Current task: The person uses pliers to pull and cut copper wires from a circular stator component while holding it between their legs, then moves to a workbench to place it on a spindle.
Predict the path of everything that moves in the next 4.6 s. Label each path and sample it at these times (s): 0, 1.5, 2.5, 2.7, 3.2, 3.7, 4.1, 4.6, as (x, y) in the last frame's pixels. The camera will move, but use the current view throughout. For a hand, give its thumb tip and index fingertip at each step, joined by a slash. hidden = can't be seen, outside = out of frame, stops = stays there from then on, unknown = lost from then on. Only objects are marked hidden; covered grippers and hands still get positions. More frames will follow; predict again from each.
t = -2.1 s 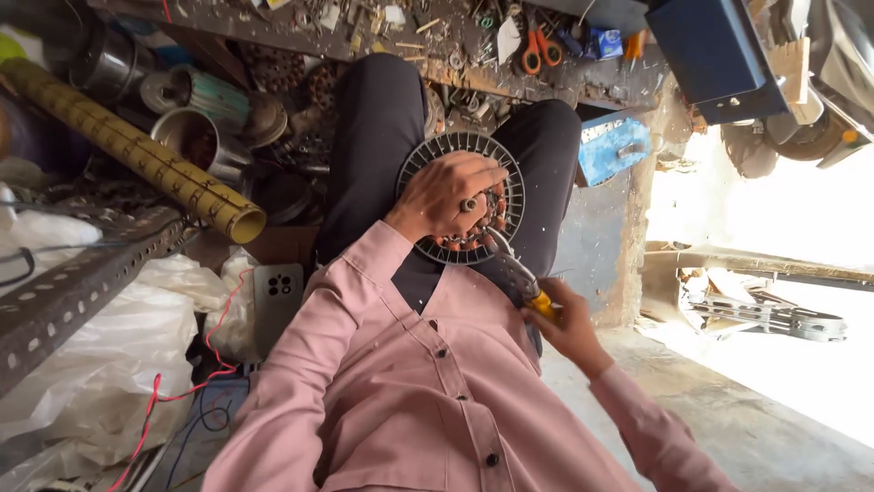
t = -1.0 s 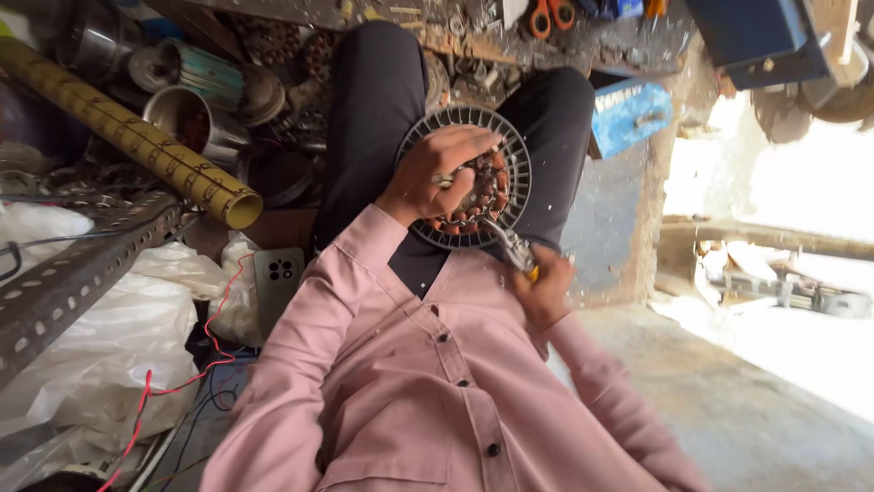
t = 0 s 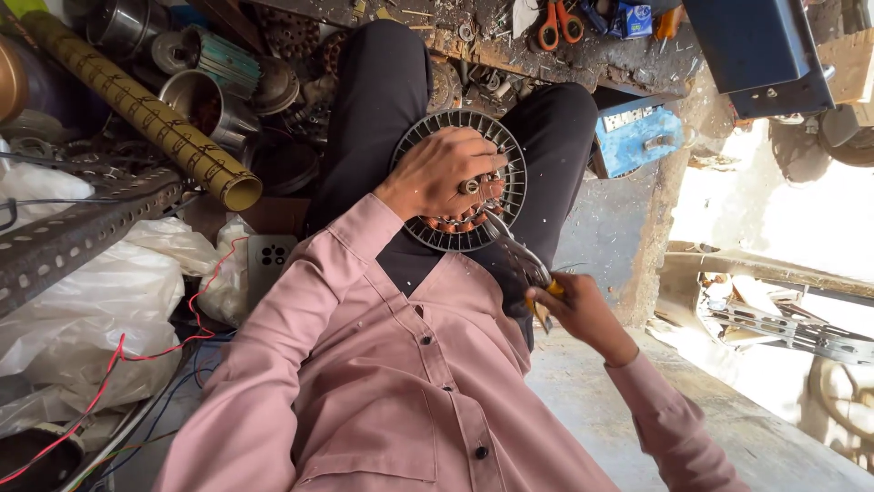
yellow-handled locking pliers: (529, 265) (512, 271) (526, 273) (518, 267) (511, 258) (527, 271) (524, 274) (500, 266)
left hand: (503, 190)/(502, 159) (470, 183)/(484, 159) (491, 188)/(483, 146) (492, 192)/(495, 159) (481, 184)/(491, 166) (477, 180)/(485, 161) (479, 184)/(485, 160) (481, 193)/(487, 166)
right hand: (527, 293)/(548, 300) (499, 291)/(511, 289) (523, 299)/(548, 311) (514, 291)/(539, 302) (512, 281)/(531, 290) (522, 310)/(518, 274) (519, 302)/(529, 296) (487, 280)/(499, 293)

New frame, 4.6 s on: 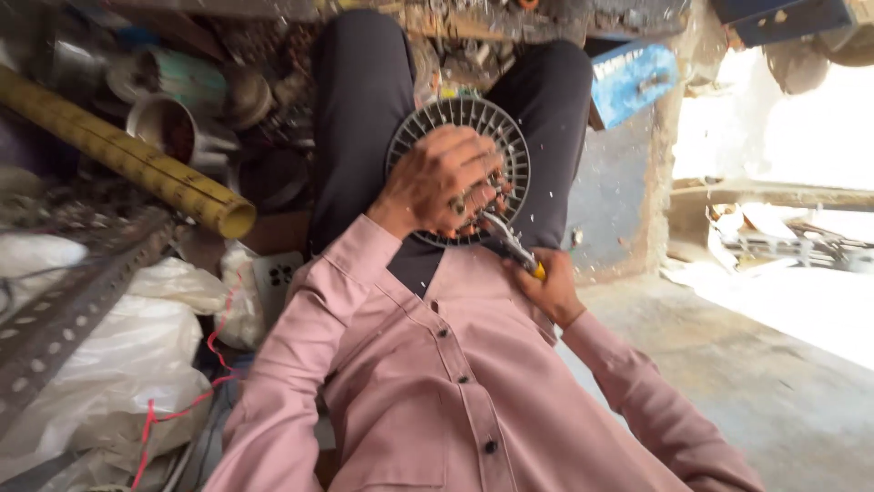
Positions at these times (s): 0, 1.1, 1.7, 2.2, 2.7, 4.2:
circular stator with copper windings: (466, 195) (466, 191) (469, 203) (471, 188) (462, 190) (447, 191)
yellow-handled locking pliers: (519, 251) (534, 261) (516, 254) (539, 243) (529, 240) (543, 258)
left hand: (495, 191)/(496, 160) (484, 177)/(495, 155) (477, 185)/(502, 163) (480, 165)/(490, 139) (467, 160)/(477, 138) (475, 194)/(466, 139)
right hand: (509, 268)/(522, 278) (529, 286)/(536, 278) (512, 268)/(526, 262) (534, 265)/(553, 269) (525, 266)/(541, 266) (544, 283)/(558, 281)

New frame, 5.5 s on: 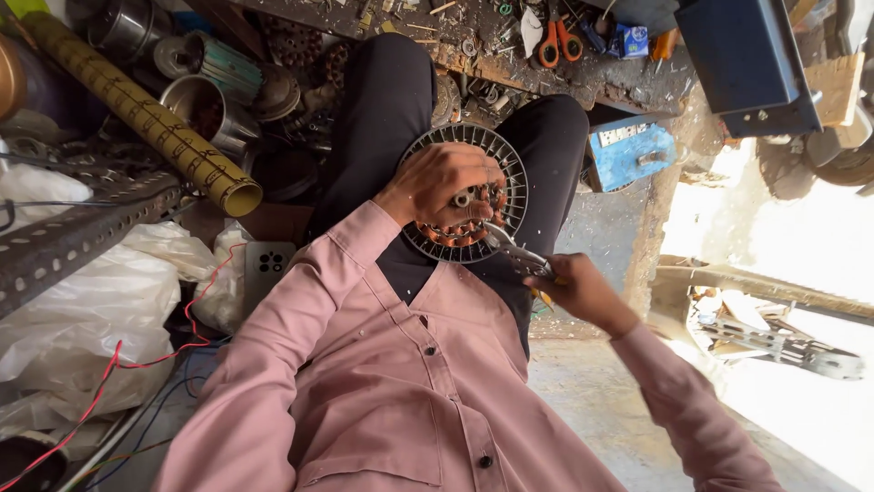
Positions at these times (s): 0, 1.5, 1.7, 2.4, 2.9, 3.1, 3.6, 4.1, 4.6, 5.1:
circular stator with copper windings: (462, 202) (460, 212) (458, 199) (477, 190) (476, 189) (470, 197) (467, 192) (477, 199) stops
yellow-handled locking pliers: (529, 262) (527, 288) (520, 281) (534, 270) (526, 260) (519, 265) (531, 267) (515, 266) (521, 263) (526, 256)
left hand: (489, 213)/(496, 180) (475, 194)/(495, 189) (483, 189)/(495, 175) (515, 200)/(513, 170) (499, 181)/(504, 172) (492, 181)/(498, 176) (487, 179)/(500, 166) (497, 185)/(507, 178) (495, 186)/(507, 167) (492, 185)/(505, 166)
right hand: (525, 282)/(536, 280) (507, 288)/(516, 290) (508, 295)/(518, 300) (531, 299)/(547, 304) (525, 279)/(539, 282) (520, 284)/(531, 275) (533, 300)/(530, 295) (510, 281)/(525, 283) (514, 285)/(522, 294) (520, 281)/(537, 278)

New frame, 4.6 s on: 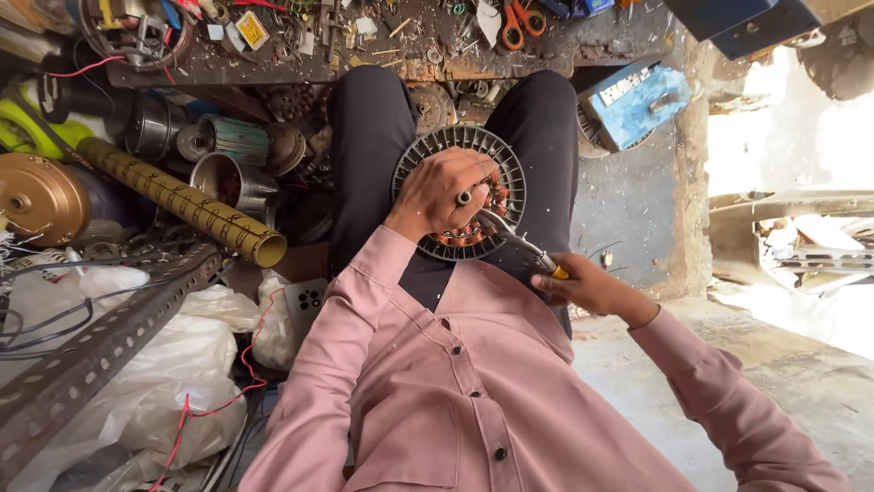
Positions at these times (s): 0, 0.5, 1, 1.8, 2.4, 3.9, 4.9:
yellow-handled locking pliers: (534, 256) (537, 247) (554, 259) (546, 248) (528, 237) (566, 269) (548, 263)
left hand: (482, 189)/(492, 167) (481, 189)/(490, 167) (476, 176)/(474, 150) (493, 191)/(494, 165) (479, 187)/(487, 169) (463, 192)/(483, 174) (497, 200)/(498, 164)
right hand: (531, 279)/(543, 285) (536, 274)/(553, 267) (564, 291)/(577, 293) (555, 273)/(567, 273) (536, 254)/(542, 243) (539, 278)/(550, 288) (553, 293)/(569, 294)

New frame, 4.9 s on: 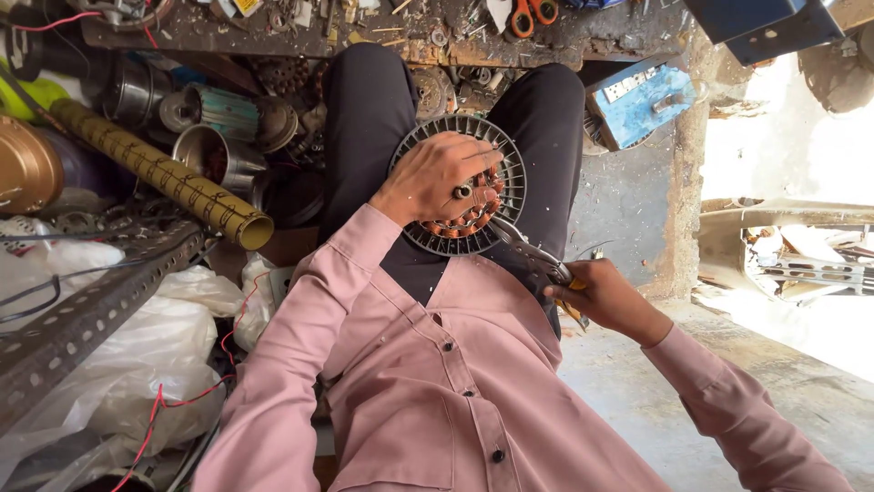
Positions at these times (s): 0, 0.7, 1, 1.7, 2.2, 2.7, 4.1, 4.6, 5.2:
yellow-handled locking pliers: (542, 261) (536, 256) (522, 244) (527, 252) (529, 261) (514, 265) (521, 264) stops
left hand: (493, 194)/(497, 156) (489, 192)/(496, 155) (482, 185)/(488, 156) (481, 196)/(488, 159) (493, 190)/(502, 159) (489, 189)/(500, 161) (481, 183)/(495, 154) (480, 182)/(494, 154) (470, 187)/(496, 160)
right hand: (546, 293)/(562, 295) (541, 284)/(560, 287) (528, 263)/(544, 259) (539, 283)/(533, 260) (546, 299)/(532, 286) (516, 280)/(531, 279) (541, 291)/(553, 266) (549, 292)/(559, 275) (546, 299)/(533, 271)

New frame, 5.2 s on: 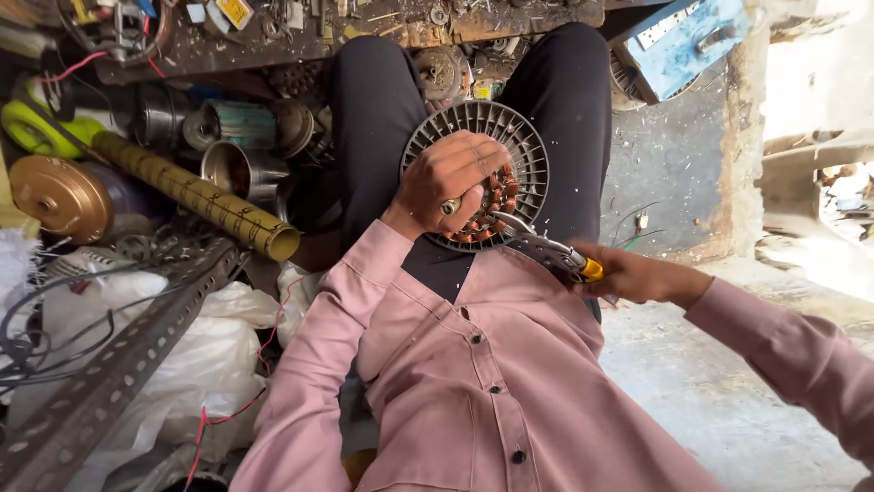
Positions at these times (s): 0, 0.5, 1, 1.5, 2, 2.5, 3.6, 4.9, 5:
circular stator with copper windings: (472, 200) (470, 205) (465, 203) (461, 200) (465, 205) (448, 200) (456, 204) (450, 192) (452, 193)
yellow-handled locking pliers: (552, 254) (546, 253) (569, 254) (564, 252) (552, 237) (534, 240) (550, 235) (552, 247) (554, 246)
left hand: (476, 187)/(502, 154) (473, 189)/(499, 155) (474, 182)/(487, 150) (504, 196)/(490, 142) (492, 191)/(494, 169) (480, 194)/(488, 165) (472, 184)/(488, 159) (477, 186)/(481, 156) (476, 187)/(482, 155)
right hand: (575, 290)/(558, 260) (540, 267)/(564, 271) (575, 278)/(591, 270) (574, 285)/(608, 287) (563, 262)/(581, 251) (540, 264)/(549, 245) (549, 250)/(568, 246) (565, 278)/(584, 276) (566, 276)/(584, 274)

